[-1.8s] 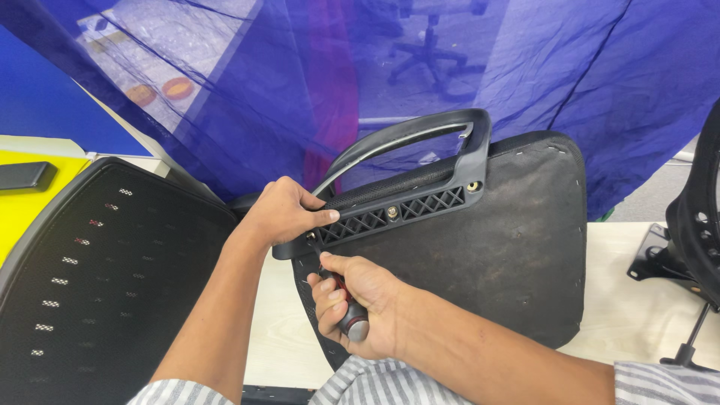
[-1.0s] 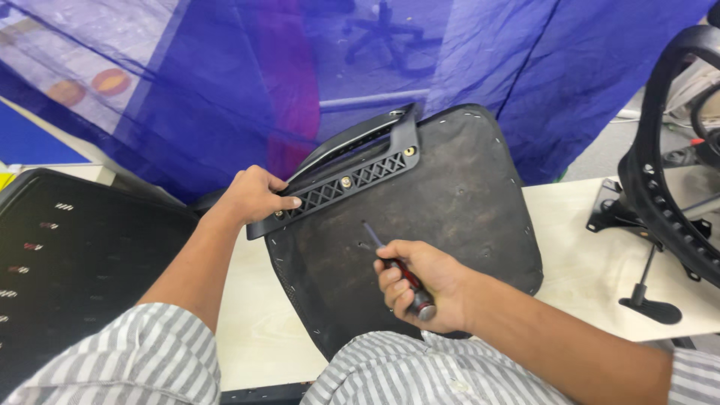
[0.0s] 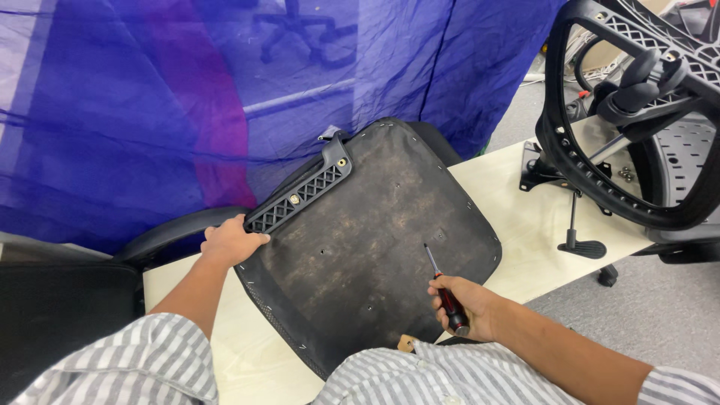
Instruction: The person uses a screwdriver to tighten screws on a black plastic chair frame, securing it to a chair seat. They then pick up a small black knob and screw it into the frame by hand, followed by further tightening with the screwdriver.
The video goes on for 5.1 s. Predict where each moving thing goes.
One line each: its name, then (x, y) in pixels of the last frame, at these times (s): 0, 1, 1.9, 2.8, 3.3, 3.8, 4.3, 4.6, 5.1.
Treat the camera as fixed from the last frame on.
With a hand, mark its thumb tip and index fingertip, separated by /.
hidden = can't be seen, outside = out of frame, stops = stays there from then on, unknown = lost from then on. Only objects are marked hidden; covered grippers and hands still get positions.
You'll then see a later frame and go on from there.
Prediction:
red and black screwdriver: (446, 295) (381, 270) (341, 265) (333, 320) (342, 312) (400, 287) (436, 293) (438, 297) (446, 296)
black chair seat: (369, 242) (368, 245) (343, 235) (362, 252) stops
black plastic armrest frame: (295, 199) (293, 199) (259, 190) (273, 201) stops
left hand: (267, 240)/(245, 221) (270, 259)/(238, 228) (295, 319)/(258, 308) (316, 322)/(325, 327) (310, 322)/(315, 325) (364, 321)/(370, 322) (401, 314)/(408, 320) (402, 316)/(409, 322) (410, 314)/(417, 321)
right hand: (432, 281)/(434, 293) (361, 279)/(368, 281) (335, 279)/(353, 284) (362, 319)/(358, 310) (368, 286)/(375, 294) (414, 249)/(422, 264) (447, 260)/(447, 269) (452, 256)/(454, 271) (458, 257)/(458, 276)

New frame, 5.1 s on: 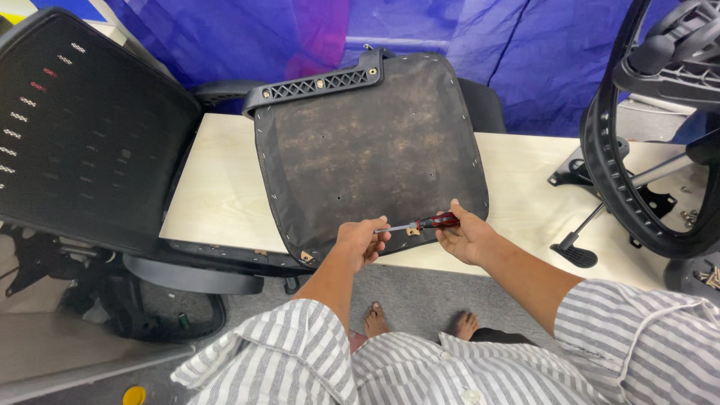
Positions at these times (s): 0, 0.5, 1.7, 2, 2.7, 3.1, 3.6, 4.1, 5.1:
red and black screwdriver: (423, 224) (470, 239) (623, 289) (634, 290) (658, 303) (668, 312) (649, 280) (636, 299) (517, 285)
small metal screw: hidden hidden hidden hidden hidden hidden (635, 238) (595, 239) (511, 241)
left hand: (383, 220)/(387, 230) (435, 233)/(434, 243) (622, 264)/(607, 278) (627, 265)/(603, 275) (624, 255)/(606, 269) (636, 252)/(610, 265) (633, 250)/(622, 251) (598, 232)/(596, 241) (512, 237)/(502, 238)
right hand: (453, 200)/(444, 215) (504, 221)/(497, 230) (657, 268)/(653, 269) (660, 259)/(658, 262) (626, 252)/(633, 245) (640, 261)/(644, 260) (640, 240)/(644, 231) (618, 249)/(624, 235) (511, 241)/(523, 236)

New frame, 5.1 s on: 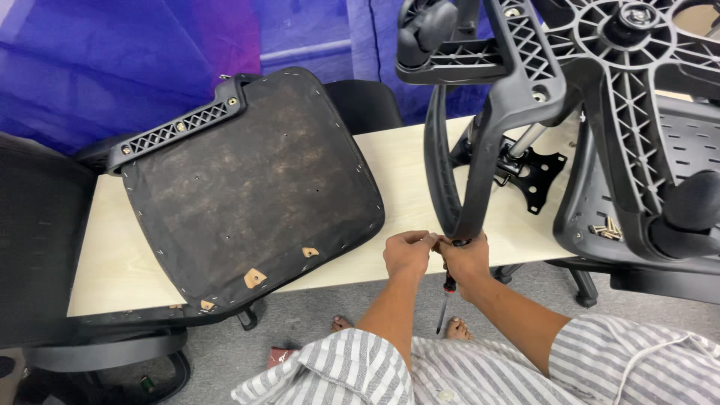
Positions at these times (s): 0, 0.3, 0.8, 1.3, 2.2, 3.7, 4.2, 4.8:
red and black screwdriver: (450, 283) (408, 273) (331, 264) (291, 241) (244, 168) (225, 133) stops
black chair seat: (250, 191) (250, 191) (250, 191) (250, 191) (250, 191) (269, 177) (268, 181) (268, 184)
small metal screw: (435, 240) (381, 235) (290, 230) (245, 216) (187, 148) (187, 94) stops
left hand: (433, 236)/(427, 238) (380, 234)/(377, 237) (293, 230)/(291, 227) (246, 220)/(246, 211) (178, 153)/(189, 150) (200, 119)/(181, 82) (197, 117)/(183, 97) (192, 133)/(174, 99)
right hand: (434, 240)/(449, 231) (380, 240)/(383, 231) (300, 226)/(299, 230) (252, 216)/(257, 216) (200, 153)/(199, 150) (193, 101)/(198, 97) stops

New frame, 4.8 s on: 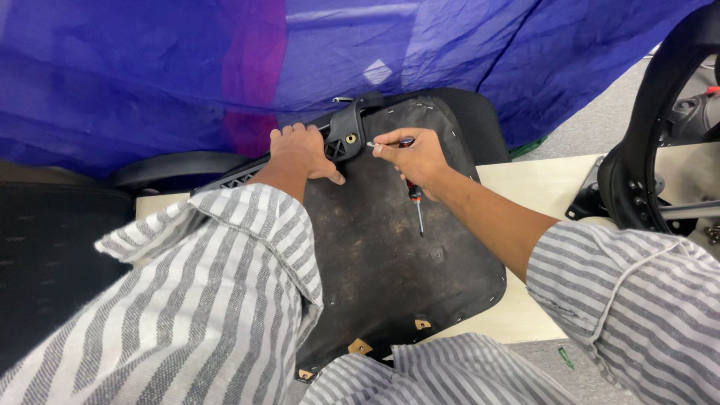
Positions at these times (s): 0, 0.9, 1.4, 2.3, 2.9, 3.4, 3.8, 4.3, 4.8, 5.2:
red and black screwdriver: (414, 189) (429, 196) (455, 200) (457, 156) (450, 157) (487, 200) (504, 170) (482, 190) (493, 187) (491, 187)
black chair seat: (380, 231) (388, 232) (408, 241) (416, 238) stops
black plastic armrest frame: (286, 166) (312, 167) (339, 163) (352, 159) (352, 159) (349, 157) (353, 157) stops
small metal screw: (371, 144) (387, 147) (420, 152) (438, 147) (441, 145) (443, 143) stops
left hand: (341, 184)/(309, 139) (377, 185)/(335, 142) (404, 188)/(366, 141) (420, 185)/(381, 135) (425, 177)/(384, 147) (424, 172)/(381, 135) (424, 170)/(383, 139) stops
right hand: (376, 151)/(376, 146) (391, 153)/(391, 146) (420, 153)/(425, 152) (432, 151)/(443, 150) (434, 150)/(442, 151) (464, 148)/(473, 134) (479, 165)/(490, 141) (454, 204)/(469, 174) (462, 195)/(478, 170) (459, 194)/(475, 168)

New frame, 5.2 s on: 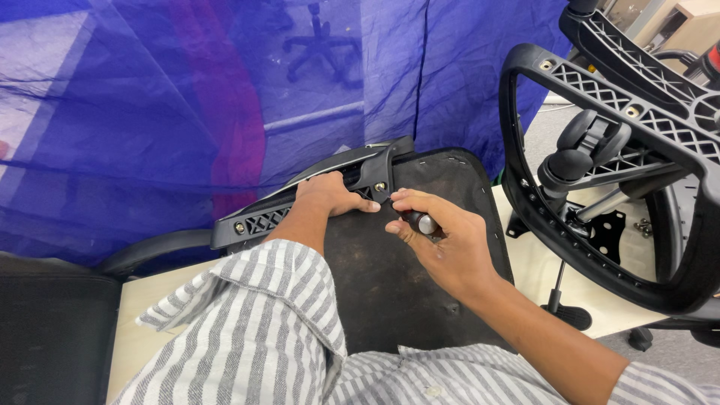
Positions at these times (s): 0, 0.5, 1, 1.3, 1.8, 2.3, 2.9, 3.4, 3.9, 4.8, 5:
red and black screwdriver: (415, 218) (402, 215) (394, 212) (399, 210) (405, 194) hidden hidden hidden hidden hidden hidden
left hand: (377, 211)/(339, 190) (376, 212)/(339, 191) (378, 212)/(338, 190) (378, 211)/(338, 189) (380, 210)/(343, 189) (376, 208)/(349, 190) (379, 187)/(354, 173) (377, 189)/(357, 166) (370, 189)/(352, 176) (386, 196)/(348, 186) (390, 196)/(346, 188)
right hand: (389, 228)/(399, 204) (380, 227)/(394, 203) (385, 225)/(392, 201) (388, 219)/(401, 202) (396, 195)/(421, 199) (379, 200)/(366, 173) (362, 183)/(355, 163) (376, 205)/(356, 167) (382, 210)/(368, 196) (374, 175)/(382, 166) (384, 181)/(383, 163)

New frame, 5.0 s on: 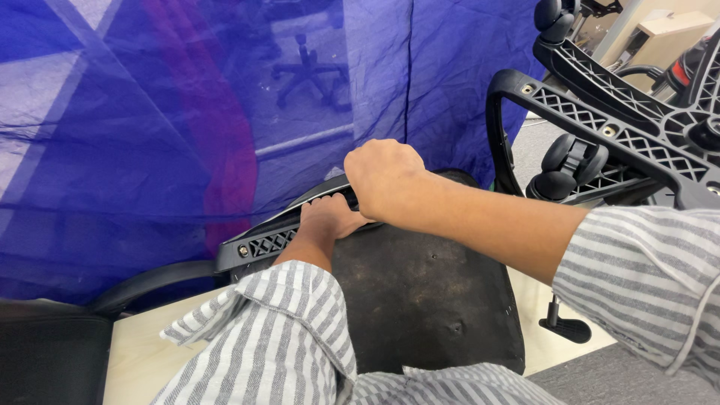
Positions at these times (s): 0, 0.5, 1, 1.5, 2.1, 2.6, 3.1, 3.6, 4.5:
red and black screwdriver: hidden hidden hidden (390, 213) (369, 212) (375, 218) (388, 233) (393, 225) (400, 213)
left hand: (385, 216)/(342, 211) (376, 207)/(353, 203) (380, 206)/(350, 201) (382, 214)/(342, 205) (366, 221)/(344, 199) (370, 215)/(342, 208) (379, 212)/(339, 208) stops
right hand: (377, 202)/(375, 185) (377, 216)/(360, 204) (356, 184)/(376, 177) (392, 228)/(379, 206) (362, 230)/(346, 211) (372, 244)/(361, 215) (386, 253)/(383, 221) (376, 237)/(402, 225) (376, 197)/(371, 190)

